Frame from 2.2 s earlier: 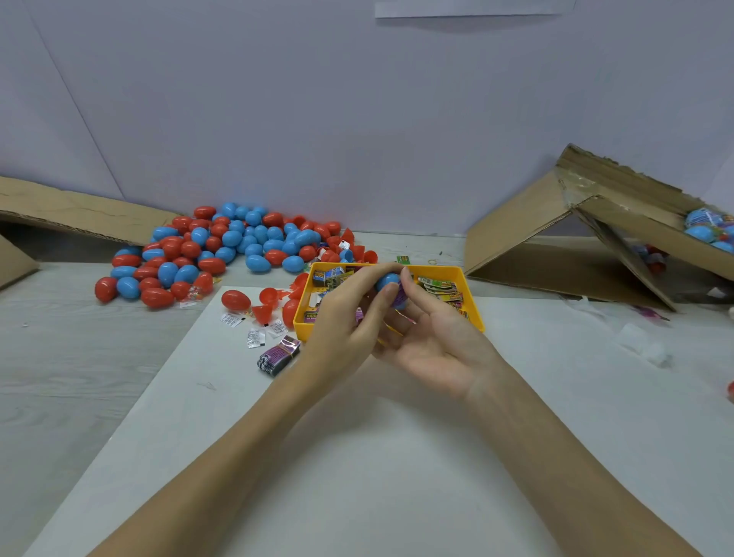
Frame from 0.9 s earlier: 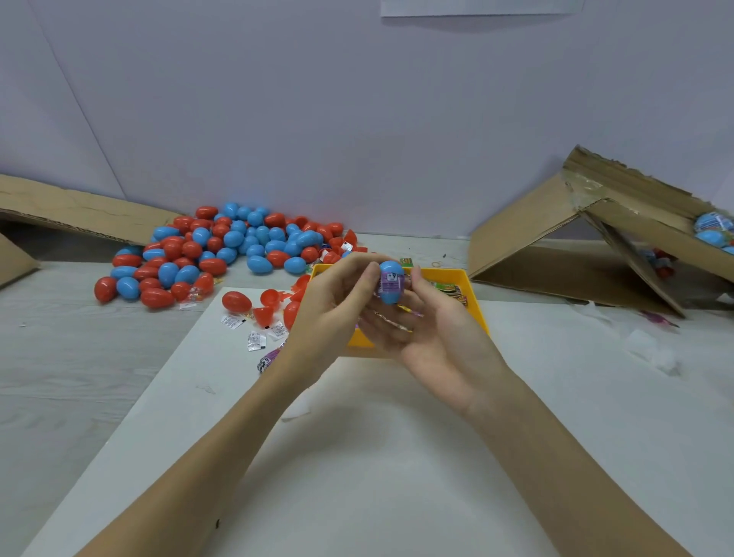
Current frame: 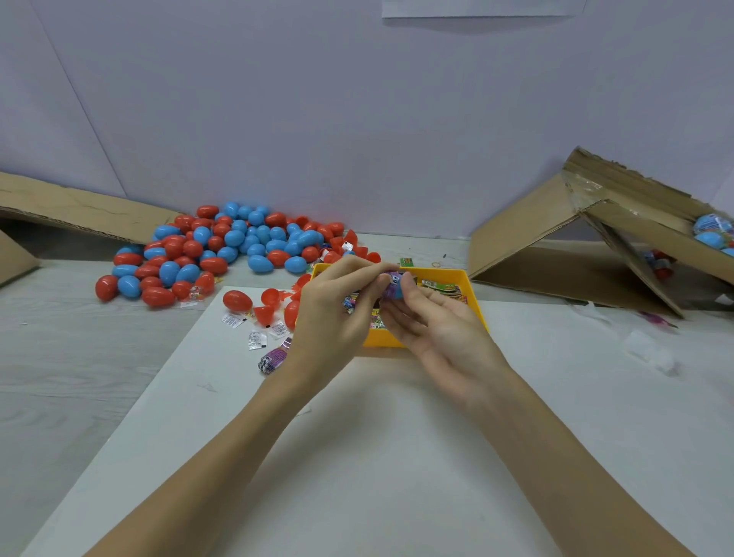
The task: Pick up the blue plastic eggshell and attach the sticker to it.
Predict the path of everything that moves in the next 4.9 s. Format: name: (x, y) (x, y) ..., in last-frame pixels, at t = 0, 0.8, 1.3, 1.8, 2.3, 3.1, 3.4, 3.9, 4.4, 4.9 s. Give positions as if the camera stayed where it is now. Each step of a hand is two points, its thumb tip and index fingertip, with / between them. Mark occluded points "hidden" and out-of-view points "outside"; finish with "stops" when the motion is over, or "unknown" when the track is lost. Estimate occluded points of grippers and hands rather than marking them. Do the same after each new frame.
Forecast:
blue plastic egg: (392, 285) (393, 283) (395, 295) (397, 293) (400, 290) (409, 291) (434, 271) (397, 283) (391, 273) (384, 269)
purple sticker sleeve: (392, 285) (392, 280) (401, 295) (401, 296) (393, 293) (404, 296) (369, 268) hidden hidden hidden
left hand: (380, 276)/(391, 262) (396, 290)/(394, 257) (379, 298)/(383, 278) (375, 299)/(387, 273) (378, 291)/(392, 266) (387, 295)/(389, 274) (352, 267)/(358, 257) (396, 294)/(390, 254) (386, 285)/(391, 241) (390, 283)/(395, 235)
right hand: (405, 277)/(385, 283) (406, 275)/(389, 280) (403, 279)/(388, 291) (403, 282)/(387, 295) (406, 275)/(389, 290) (410, 270)/(398, 295) (444, 256)/(429, 279) (407, 269)/(396, 283) (406, 275)/(387, 278) (395, 277)/(368, 276)

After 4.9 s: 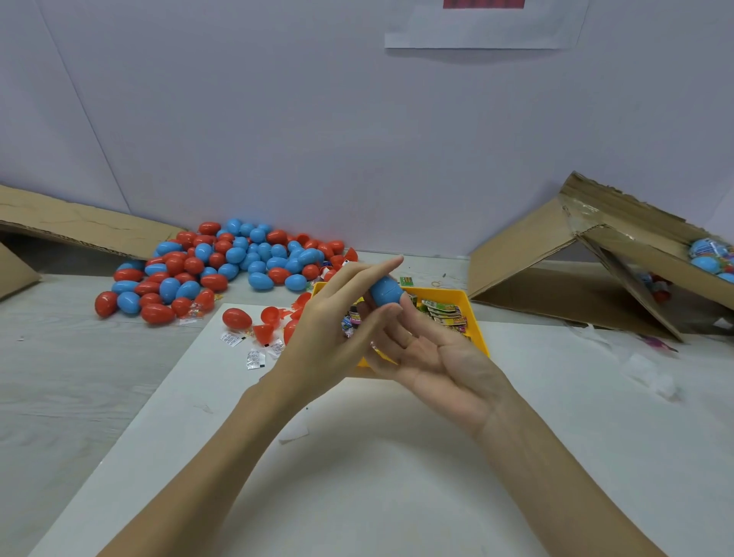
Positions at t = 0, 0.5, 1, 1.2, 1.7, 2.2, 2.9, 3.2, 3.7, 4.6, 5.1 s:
blue plastic egg: (385, 292) (388, 293) (371, 298) (349, 297) (355, 303) (358, 309) (367, 318) (377, 293) (367, 289) (388, 310) (380, 301)
green sticker sleeve: hidden hidden hidden hidden hidden (422, 318) (399, 312) (413, 313) (391, 337) (412, 304) (399, 300)
left hand: (391, 305)/(396, 258) (390, 302)/(396, 273) (372, 293)/(378, 268) (343, 289)/(361, 276) (351, 296)/(373, 284) (377, 304)/(382, 297) (390, 322)/(389, 311) (387, 314)/(392, 305) (368, 311)/(382, 299) (391, 319)/(391, 293) (387, 311)/(382, 287)
right hand: (396, 300)/(369, 298) (397, 299)/(373, 297) (386, 319)/(391, 290) (419, 329)/(405, 325) (395, 335)/(393, 337) (427, 317)/(413, 303) (410, 304)/(400, 290) (446, 278)/(412, 291) (397, 333)/(396, 328) (423, 291)/(411, 301) (396, 311)/(400, 295)

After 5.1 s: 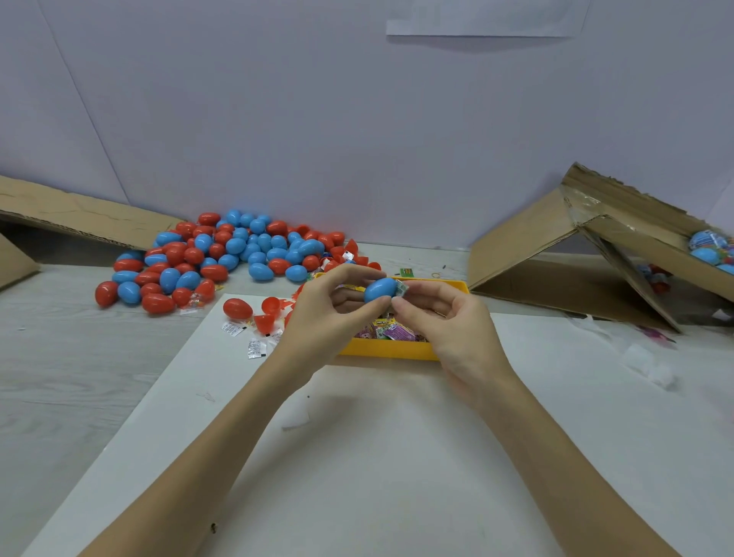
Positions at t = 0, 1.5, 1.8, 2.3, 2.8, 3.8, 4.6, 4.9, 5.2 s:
blue plastic egg: (381, 291) (390, 293) (393, 305) (388, 299) (394, 291) (391, 280) (394, 295) stops
green sticker sleeve: (400, 289) (416, 303) (414, 305) (396, 301) (405, 285) (396, 285) (394, 298) stops
left hand: (388, 300)/(383, 276) (381, 281)/(388, 275) (390, 291)/(395, 286) (385, 287)/(388, 281) (382, 284)/(389, 271) (393, 297)/(394, 256) (381, 287)/(395, 269) stops
right hand: (397, 300)/(401, 285) (427, 279)/(422, 296) (425, 282)/(418, 297) (405, 287)/(396, 289) (404, 299)/(412, 263) (405, 289)/(394, 272) (394, 284)/(373, 292) (395, 284)/(374, 287) (402, 292)/(391, 289)

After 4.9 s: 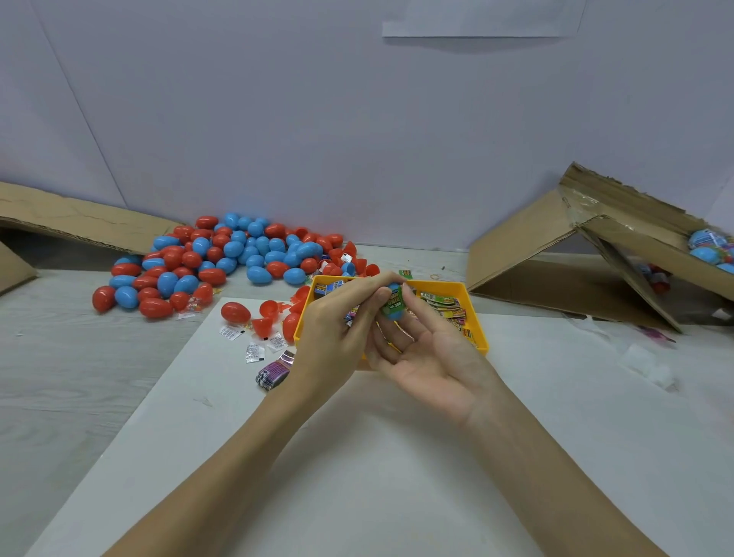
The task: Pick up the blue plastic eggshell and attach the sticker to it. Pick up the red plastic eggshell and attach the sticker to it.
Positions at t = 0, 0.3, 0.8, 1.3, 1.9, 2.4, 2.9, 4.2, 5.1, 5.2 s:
blue plastic egg: (392, 301) (395, 302) (534, 191) (690, 230) stops
green sticker sleeve: (393, 302) (393, 304) (537, 189) (699, 232) stops
red plastic egg: (235, 314) (235, 314) (235, 314) hidden hidden hidden (369, 298) (389, 299) (363, 286) (363, 287)
left hand: (380, 291)/(392, 275) (378, 293)/(394, 275) (349, 287)/(359, 281) (279, 282)/(280, 272) (266, 288)/(277, 278) (255, 250)/(269, 248) (364, 261)/(378, 284) (380, 288)/(391, 278) (368, 284)/(370, 270) (367, 285)/(369, 271)
right hand: (393, 287)/(372, 290) (400, 294)/(390, 292) (535, 203)/(515, 192) (450, 281)/(433, 273) (452, 281)/(433, 275) (453, 281)/(433, 276) (362, 315)/(370, 278) (400, 298)/(401, 296) (407, 303)/(399, 320) (395, 318)/(392, 339)

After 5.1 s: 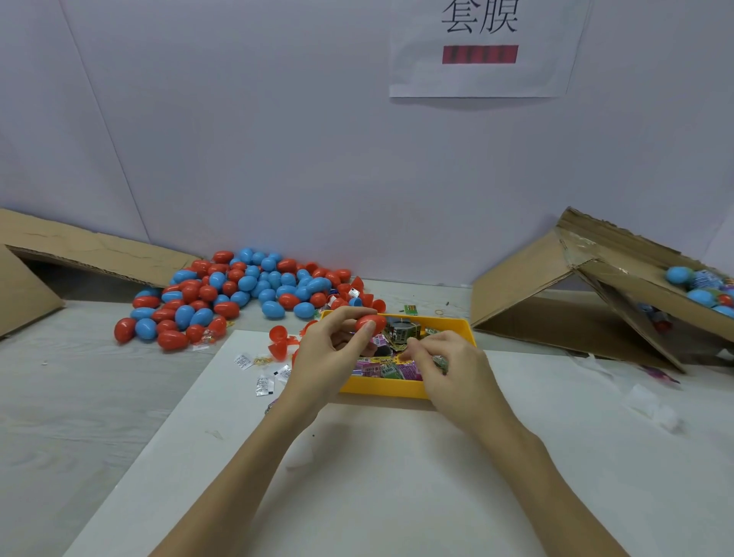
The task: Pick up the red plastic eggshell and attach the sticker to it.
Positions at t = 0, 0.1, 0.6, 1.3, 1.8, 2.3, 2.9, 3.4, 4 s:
red plastic egg: (369, 325) (369, 325) (373, 326) (378, 333) (379, 343) (379, 345) (393, 337) (392, 333) (393, 322)
pink sticker sleeve: hidden hidden (425, 348) (418, 348) (400, 332) (402, 338) (413, 334) (403, 322) (411, 329)
left hand: (374, 322)/(376, 308) (373, 323)/(375, 309) (378, 328)/(377, 311) (387, 336)/(383, 315) (402, 343)/(393, 329) (391, 336)/(392, 330) (396, 339)/(389, 311) (393, 331)/(395, 318) (398, 339)/(392, 305)
right hand: (411, 340)/(404, 356) (400, 354)/(397, 374) (432, 341)/(420, 332) (433, 333)/(434, 334) (410, 339)/(411, 333) (404, 342)/(404, 344) (414, 331)/(407, 335) (412, 332)/(410, 313) (425, 315)/(401, 321)

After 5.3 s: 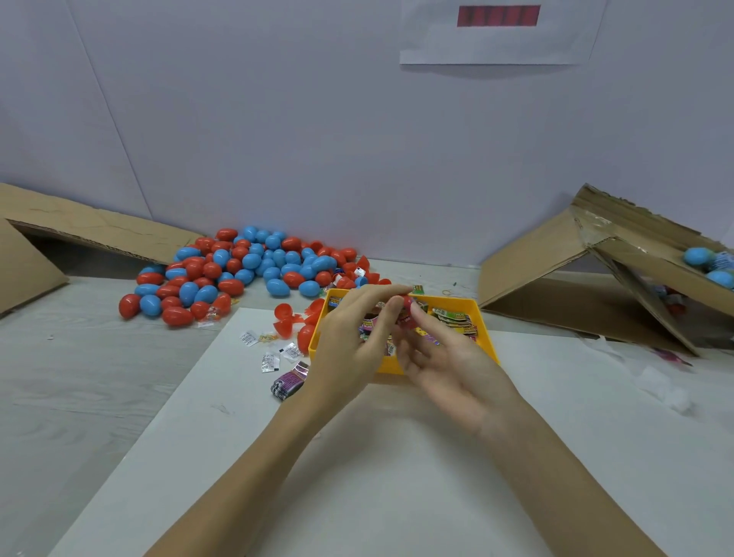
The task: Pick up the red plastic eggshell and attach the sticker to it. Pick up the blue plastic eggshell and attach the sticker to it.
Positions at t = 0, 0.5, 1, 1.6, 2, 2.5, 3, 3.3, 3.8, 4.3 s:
red plastic egg: (405, 311) (406, 306) (402, 311) (566, 202) hidden hidden hidden hidden hidden hidden
pink sticker sleeve: (408, 315) (411, 307) (407, 315) (566, 204) hidden hidden hidden hidden hidden hidden
blue plastic egg: (310, 288) (310, 288) (310, 288) (310, 288) (310, 288) (315, 280) (328, 274) (396, 317) (402, 311) (363, 292)
left hand: (396, 299)/(406, 285) (397, 312)/(403, 286) (397, 308)/(400, 281) (372, 292)/(379, 293) (320, 297)/(317, 289) (320, 282)/(321, 278) (347, 282)/(339, 269) (406, 330)/(396, 304) (399, 316)/(399, 292) (367, 288)/(369, 275)
right hand: (408, 307)/(394, 301) (416, 307)/(406, 302) (419, 305)/(403, 304) (565, 211)/(535, 209) (476, 296)/(453, 290) (472, 299)/(454, 294) (470, 299)/(449, 298) (434, 308)/(422, 297) (400, 325)/(411, 318) (398, 334)/(386, 330)

